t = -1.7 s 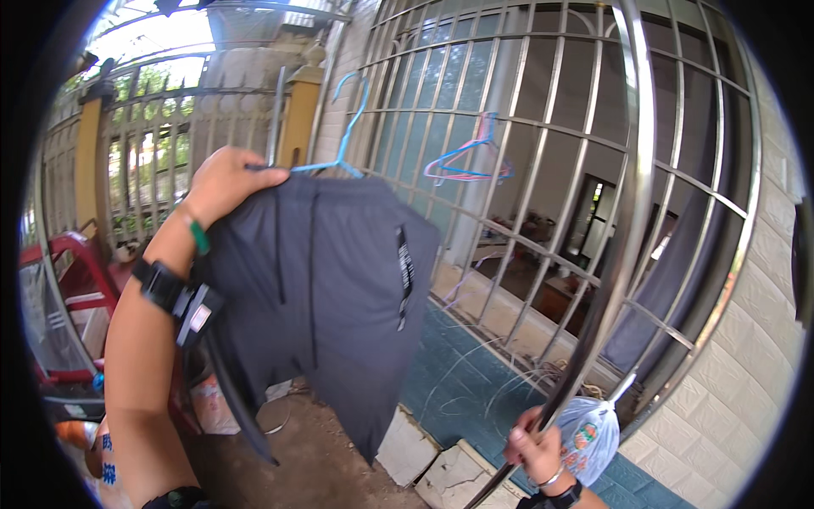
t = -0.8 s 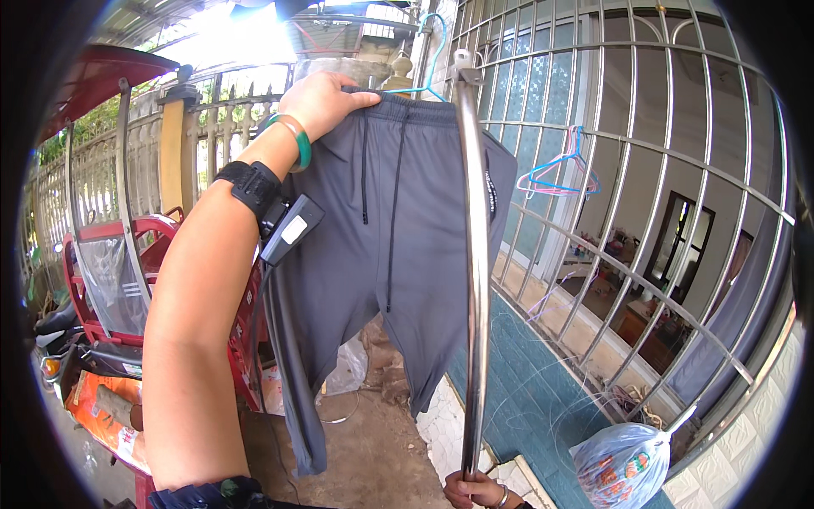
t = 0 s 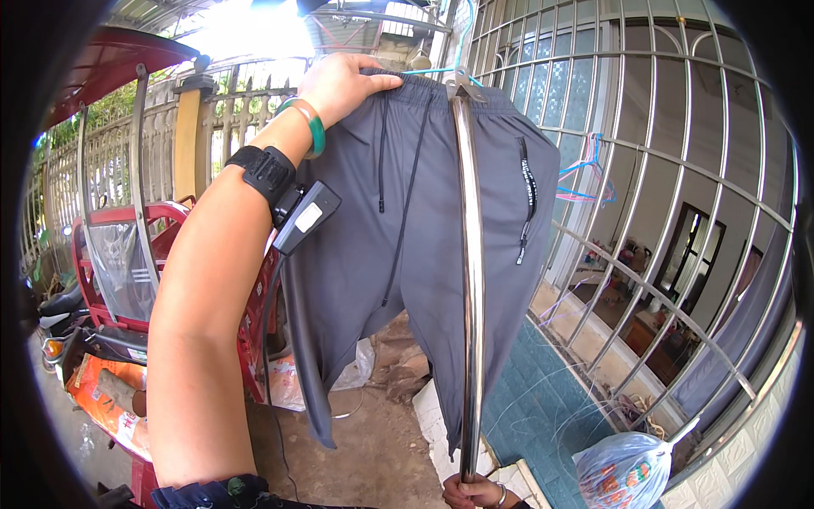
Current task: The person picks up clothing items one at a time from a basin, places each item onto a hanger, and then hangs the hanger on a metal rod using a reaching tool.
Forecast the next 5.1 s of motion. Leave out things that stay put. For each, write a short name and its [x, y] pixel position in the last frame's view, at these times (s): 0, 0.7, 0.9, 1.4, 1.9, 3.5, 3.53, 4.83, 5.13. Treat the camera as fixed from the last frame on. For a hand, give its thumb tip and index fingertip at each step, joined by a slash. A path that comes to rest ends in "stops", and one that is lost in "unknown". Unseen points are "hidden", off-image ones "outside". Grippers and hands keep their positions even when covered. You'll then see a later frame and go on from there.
dark gray trousers: [410, 204] [387, 276] [416, 251] [363, 94] [401, 59] [381, 70] [380, 70] [361, 72] [361, 71]
metal reaching pole: [473, 293] [475, 342] [454, 335] [401, 198] [412, 140] [374, 120] [374, 120] [370, 114] [370, 114]
left hand: [394, 82]/[371, 72] [361, 116]/[341, 91] [362, 247]/[353, 229] [396, 370]/[403, 354] [408, 283]/[401, 287] [382, 142]/[377, 139] [382, 141]/[377, 139] [377, 120]/[371, 118] [377, 124]/[371, 122]
right hand: [462, 484]/[464, 496] [445, 440]/[452, 454] [429, 393]/[435, 412] [401, 190]/[397, 218] [408, 107]/[406, 125] [367, 187]/[371, 191] [368, 185]/[371, 189] [372, 160]/[377, 162] [375, 165]/[379, 167]

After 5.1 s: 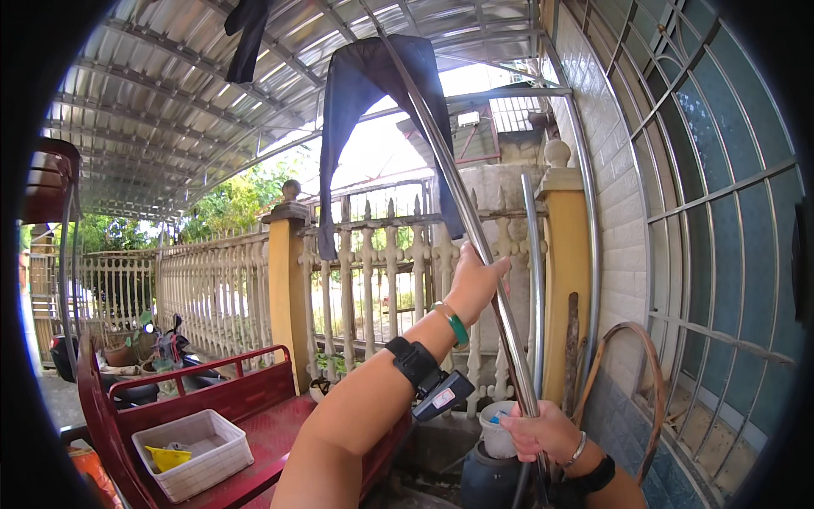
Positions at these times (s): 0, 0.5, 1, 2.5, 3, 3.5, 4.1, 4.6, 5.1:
dark gray trousers: [379, 74] [379, 92] [381, 93] hidden hidden hidden hidden hidden hidden
metal reaching pole: [469, 223] [462, 239] [457, 241] [688, 332] hidden hidden hidden hidden hidden
left hand: [504, 257]/[485, 253] [498, 285]/[480, 280] [482, 270]/[467, 269] [682, 426]/[707, 381] unknown
right hand: [506, 419]/[521, 422] [490, 448]/[505, 451] [488, 460]/[502, 462] outside unknown

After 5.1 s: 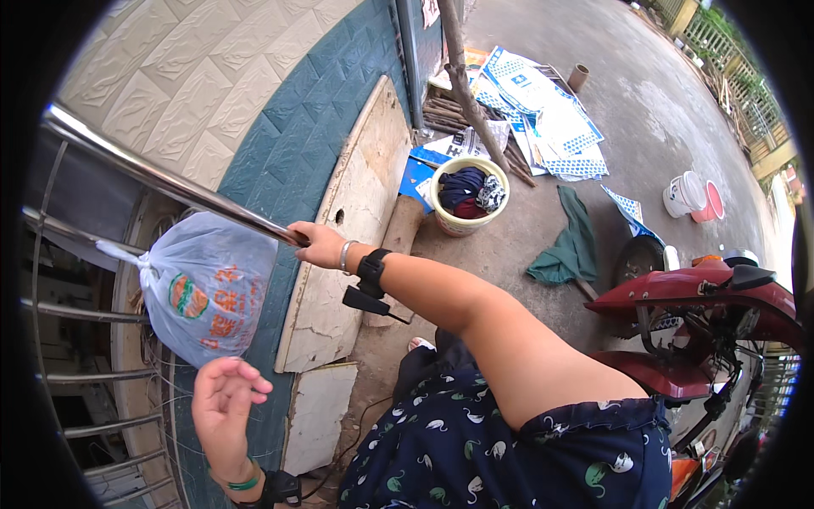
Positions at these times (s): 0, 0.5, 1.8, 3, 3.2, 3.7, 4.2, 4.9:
metal reaching pole: [191, 193] [233, 225] outside outside outside hidden hidden hidden
black and white floral shorts: [490, 193] [490, 193] [463, 198] outside outside outside outside outside
left hand: [239, 386]/[228, 363] [335, 205]/[332, 199] [391, 174]/[393, 178] outside outside unknown
right hand: [301, 254]/[295, 238] [357, 202]/[348, 196] [486, 159]/[480, 164] outside outside outside unknown

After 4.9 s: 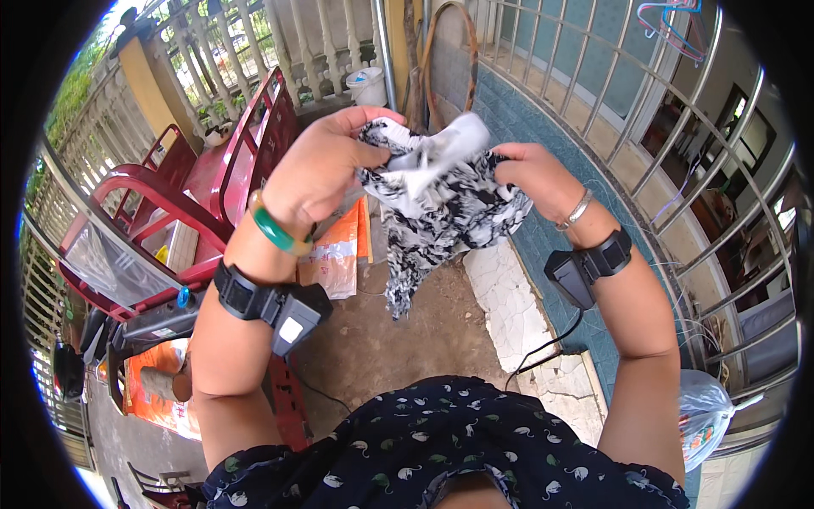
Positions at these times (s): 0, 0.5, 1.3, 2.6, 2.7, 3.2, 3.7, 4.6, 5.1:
black and white floral shorts: [439, 210] [402, 203] [415, 218] [429, 252] [422, 252] [407, 256] [418, 279] [414, 208] [398, 259]
left hand: [383, 153]/[399, 123] [308, 115]/[322, 104] [335, 125]/[348, 131] [355, 179]/[360, 172] [363, 188]/[366, 162] [388, 258]/[390, 255] [407, 251]/[401, 243] [252, 94]/[249, 82] [285, 139]/[294, 141]
right hand: [497, 170]/[476, 168] [491, 139]/[474, 138] [483, 166]/[473, 154] [461, 126]/[428, 115] [464, 118]/[429, 102] [449, 124]/[421, 110] [428, 142]/[408, 129] [562, 80]/[548, 77] [502, 185]/[485, 176]

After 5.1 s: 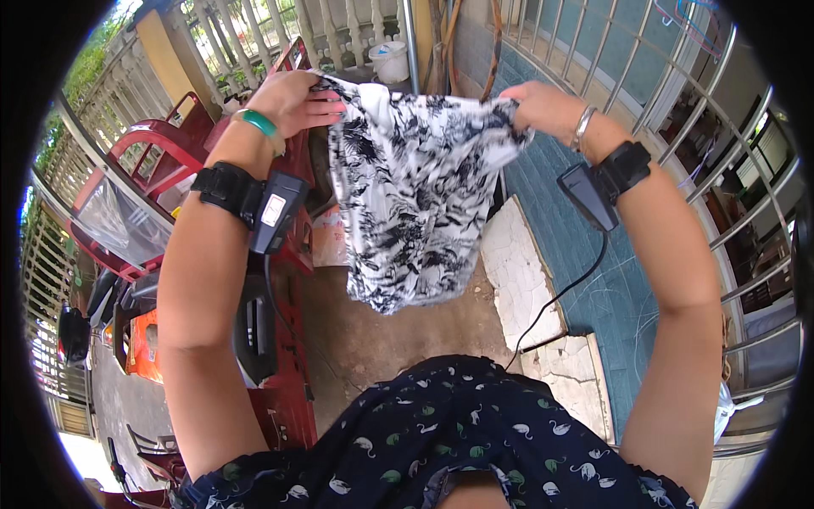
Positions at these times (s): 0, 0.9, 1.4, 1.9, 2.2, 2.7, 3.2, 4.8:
black and white floral shorts: [413, 191] [410, 139] [469, 127] [501, 137] [466, 141] [445, 125] [460, 125] [394, 175]
bright blue hanger: [693, 15] [693, 15] [693, 15] [693, 15] hidden hidden hidden [414, 81]
left hand: [315, 77]/[323, 80] [282, 80]/[268, 72] [376, 44]/[381, 36] [402, 38]/[402, 16] [422, 36]/[426, 16] [417, 46]/[419, 25] [420, 45]/[420, 25] [287, 16]/[288, 14]
right hand: [515, 129]/[500, 121] [540, 65]/[525, 62] [531, 74]/[525, 76] [570, 57]/[568, 67] unknown

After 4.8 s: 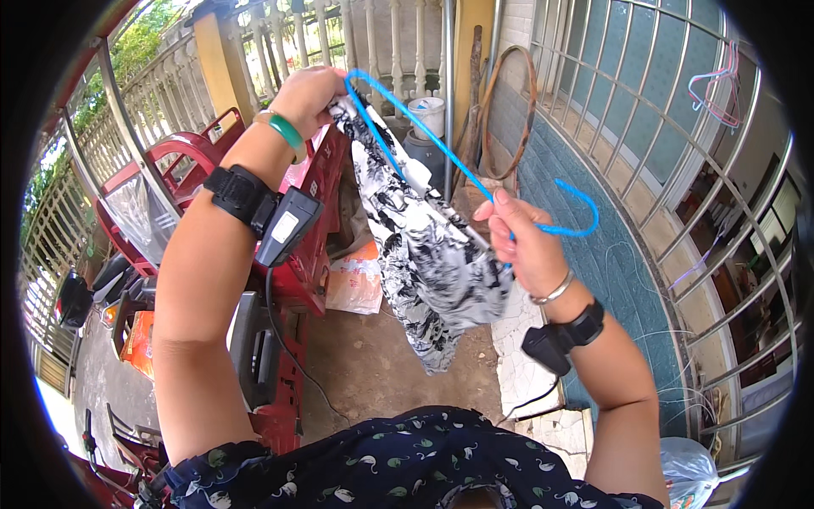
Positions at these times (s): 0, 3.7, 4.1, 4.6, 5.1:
metal reaching pole: hidden hidden hidden [739, 98] [617, 69]
black and white floral shorts: [422, 255] [594, 184] [596, 140] [612, 13] outside
bright blue hanger: [452, 159] [552, 81] [570, 10] outside hidden
left hand: [345, 81]/[347, 79] [477, 66]/[467, 62] outside/[472, 6] unknown

